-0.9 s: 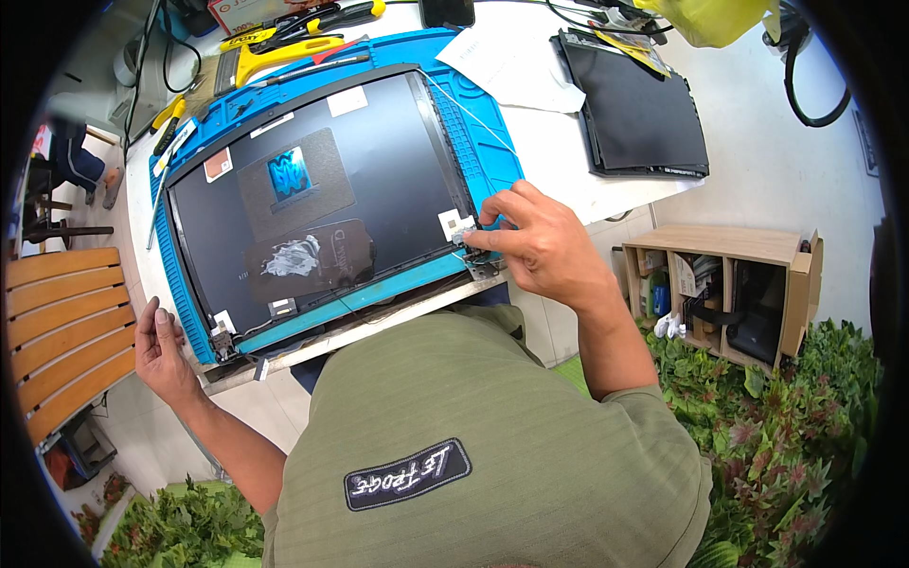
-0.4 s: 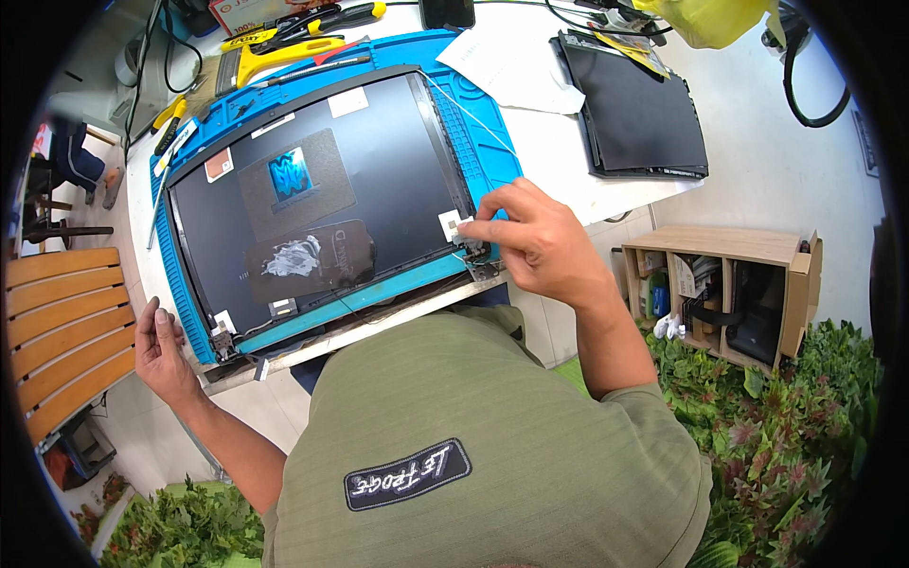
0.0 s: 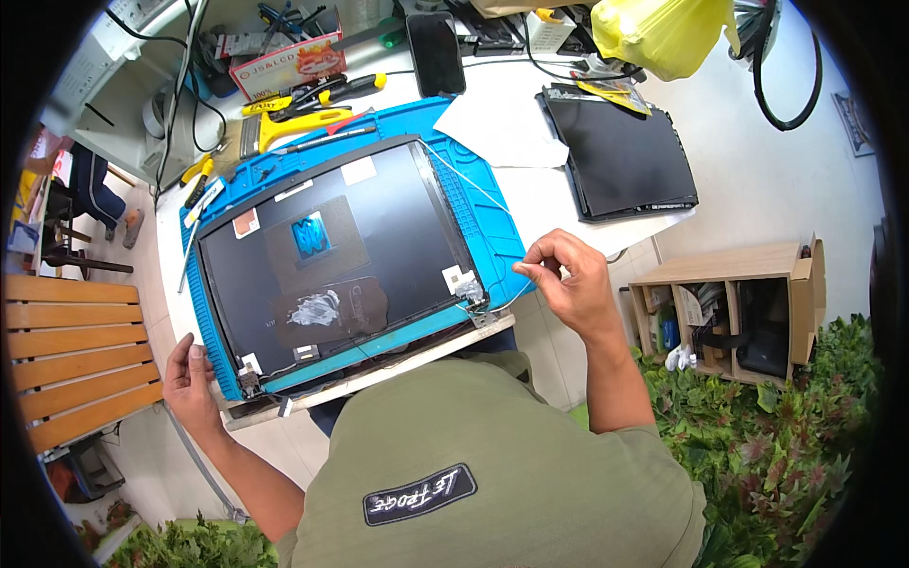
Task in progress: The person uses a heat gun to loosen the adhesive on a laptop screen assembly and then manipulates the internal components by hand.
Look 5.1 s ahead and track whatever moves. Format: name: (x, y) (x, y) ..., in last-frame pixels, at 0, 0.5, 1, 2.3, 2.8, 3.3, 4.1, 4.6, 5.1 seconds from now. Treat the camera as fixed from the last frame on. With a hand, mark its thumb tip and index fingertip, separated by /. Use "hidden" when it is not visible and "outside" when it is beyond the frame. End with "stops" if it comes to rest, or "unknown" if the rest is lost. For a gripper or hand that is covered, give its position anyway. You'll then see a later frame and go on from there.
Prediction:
black laptop lid assembly with hinges: (332, 266) (332, 266) (336, 262) (408, 250) (372, 258) (347, 262) (329, 264) (323, 188) (307, 217)
left hand: (195, 347)/(189, 336) (213, 345)/(207, 333) (191, 335)/(198, 323) (215, 310)/(210, 270) (196, 325)/(193, 286) (182, 337)/(179, 296) (122, 337)/(128, 306) (107, 295)/(102, 256) (109, 321)/(116, 272)
right hand: (519, 265)/(533, 267) (465, 235)/(465, 211) (451, 232)/(438, 218) (565, 252)/(534, 244) (534, 260)/(520, 264) (531, 254)/(512, 253) (587, 191)/(541, 167) (628, 153)/(591, 107) (610, 160)/(569, 124)

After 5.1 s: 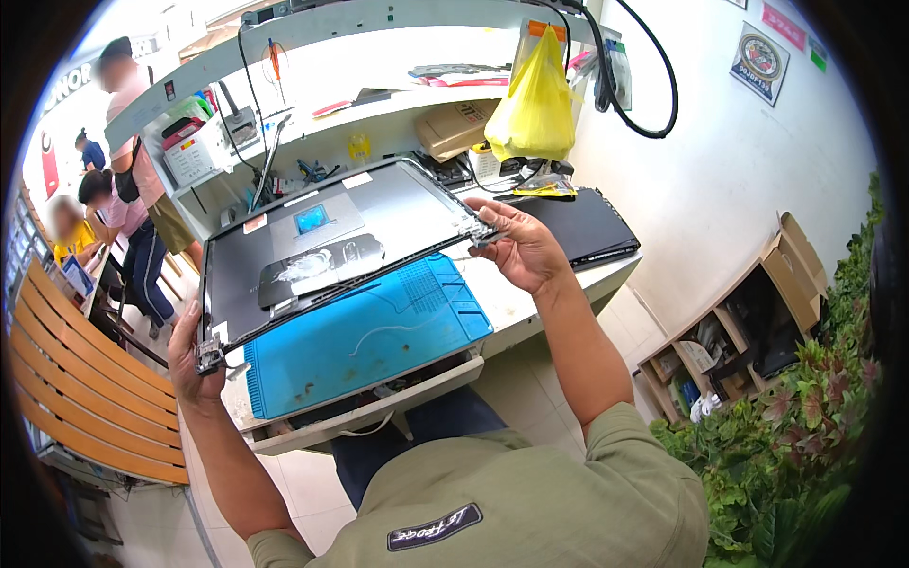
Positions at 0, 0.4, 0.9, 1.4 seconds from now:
black laptop lid assembly with hinges: (330, 244) (367, 269) (511, 248) (554, 228)
left hand: (190, 308)/(206, 283) (236, 317)/(252, 291) (417, 256)/(427, 244) (491, 242)/(492, 233)
right hand: (487, 209)/(465, 201) (518, 267)/(511, 262) (566, 334)/(559, 329) (546, 343)/(547, 346)

